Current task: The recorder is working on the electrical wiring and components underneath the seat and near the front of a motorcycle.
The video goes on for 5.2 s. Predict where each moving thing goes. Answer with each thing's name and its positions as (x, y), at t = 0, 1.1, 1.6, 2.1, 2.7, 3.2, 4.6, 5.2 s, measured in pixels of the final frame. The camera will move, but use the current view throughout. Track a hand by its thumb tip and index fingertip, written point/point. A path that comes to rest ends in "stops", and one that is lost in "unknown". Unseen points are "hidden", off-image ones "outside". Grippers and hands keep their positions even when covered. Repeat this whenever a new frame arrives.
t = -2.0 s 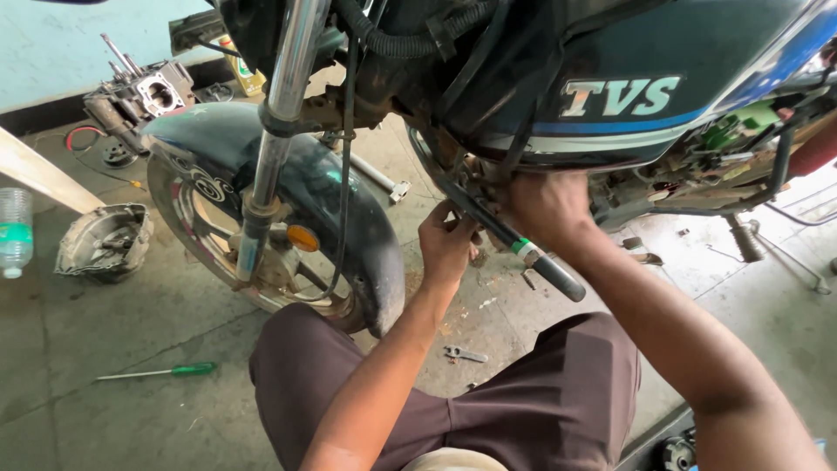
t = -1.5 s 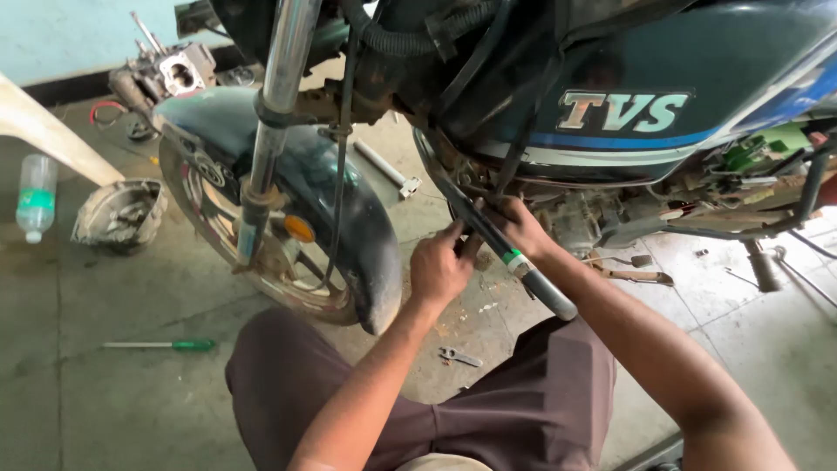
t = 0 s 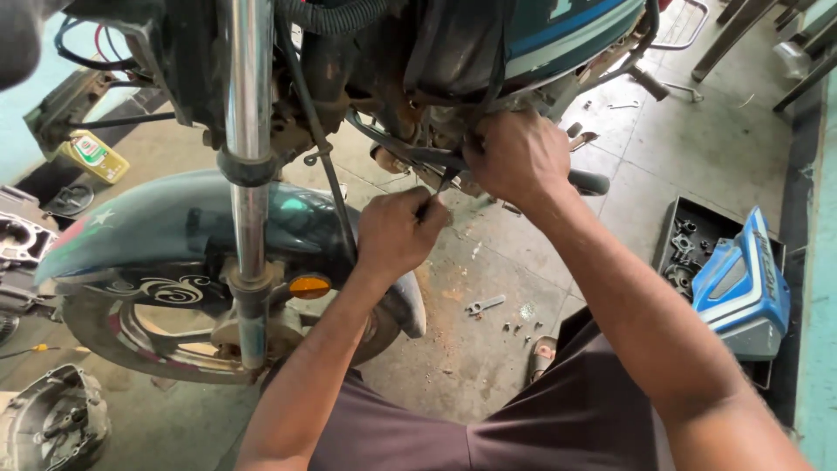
black tank cover strap: (484, 107) (481, 95) (473, 106) (479, 110) (475, 121) (479, 121) (475, 122) (465, 126)
left hand: (440, 201)/(427, 212) (433, 165)/(438, 131) (447, 168)/(449, 164) (441, 170)/(445, 163) (441, 169)/(435, 155) (436, 166)/(439, 150) (454, 170)/(450, 151) (443, 190)/(450, 170)
right hand: (469, 143)/(485, 145) (457, 167)/(463, 176) (484, 127)/(495, 129) (476, 132)/(480, 127) (462, 172)/(451, 143) (449, 174)/(460, 157) (435, 215)/(442, 206) (439, 226)/(448, 228)

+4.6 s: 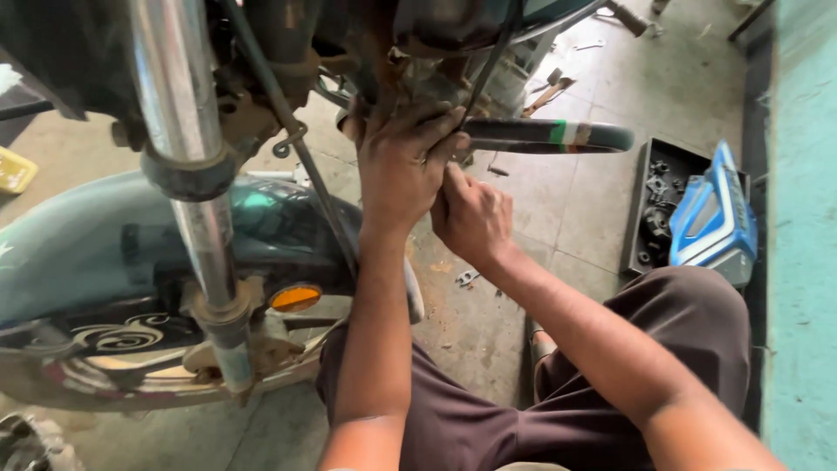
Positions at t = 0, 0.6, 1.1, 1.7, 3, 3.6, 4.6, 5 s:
left hand: (468, 138)/(461, 115) (456, 165)/(468, 140) (459, 150)/(456, 140) (452, 157)/(452, 146) (464, 144)/(457, 135) (461, 140)/(453, 128) (445, 134)/(447, 115) (448, 130)/(444, 113)
right hand: (439, 193)/(447, 182) (455, 209)/(464, 210) (491, 132)/(497, 129) (473, 177)/(465, 151) (480, 130)/(458, 112) (472, 142)/(475, 111) (460, 140)/(470, 128) (469, 134)/(470, 129)

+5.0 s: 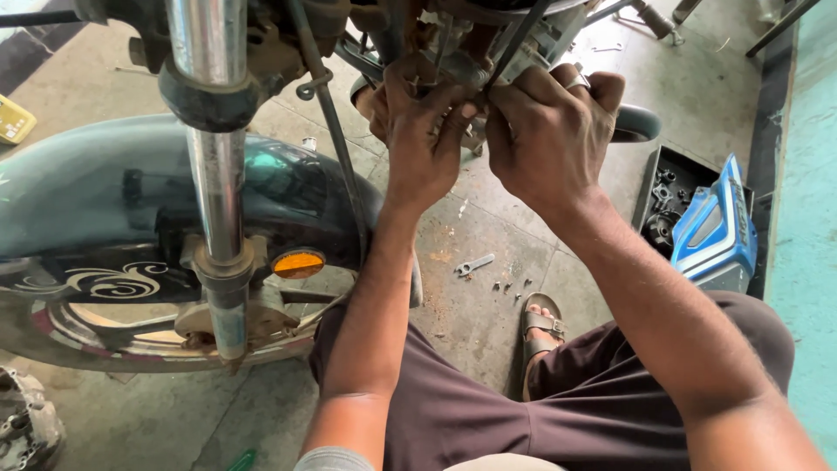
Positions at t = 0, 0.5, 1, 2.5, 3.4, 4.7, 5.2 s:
black tank cover strap: (511, 48) (512, 61) (516, 57) (529, 58) (528, 9) hidden hidden
left hand: (473, 108)/(471, 89) (477, 111)/(470, 97) (479, 118)/(481, 132) (496, 157)/(492, 154) (512, 266)/(501, 260) outside unknown
right hand: (495, 113)/(496, 108) (483, 124)/(490, 124) (469, 157)/(468, 133) (499, 123)/(487, 149) (608, 114)/(605, 128) unknown

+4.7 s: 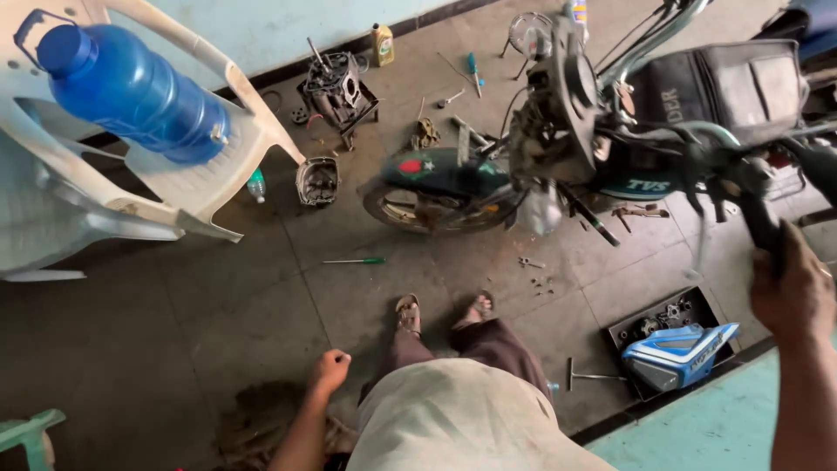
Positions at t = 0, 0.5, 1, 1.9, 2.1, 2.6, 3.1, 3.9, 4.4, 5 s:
motorcycle handlebar, fork and front wheel assembly: (556, 150) hidden hidden (489, 151) stops
left hand: (351, 356)/(347, 356) (316, 318)/(309, 320) (269, 232)/(265, 234) (491, 83)/(489, 82) (526, 104)/(528, 102) (543, 150)/(551, 153) (546, 144)/(552, 147) (530, 140)/(536, 144) (535, 128)/(537, 127) (535, 131)/(538, 134)

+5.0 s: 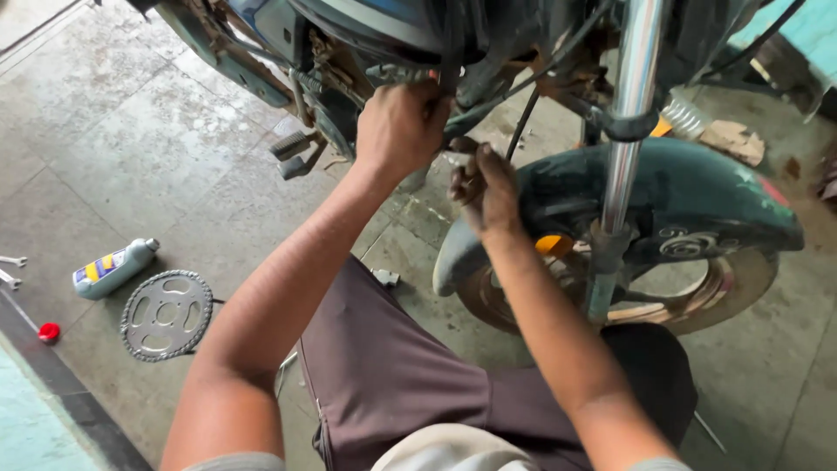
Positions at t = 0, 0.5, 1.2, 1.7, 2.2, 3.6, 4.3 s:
black tank cover strap: (450, 72) (453, 77) (464, 80) (462, 80) (462, 88) (465, 79) (466, 78)
left hand: (450, 100)/(445, 98) (453, 101)/(438, 108) (457, 109)/(445, 113) (450, 134)/(448, 122) (454, 144)/(452, 150) (454, 124)/(442, 106) (456, 119)/(444, 92)
right hand: (487, 143)/(465, 142) (489, 132)/(480, 156) (485, 145)/(470, 164) (473, 135)/(479, 142) (464, 111)/(481, 109) (467, 125)/(456, 96) (468, 122)/(457, 100)

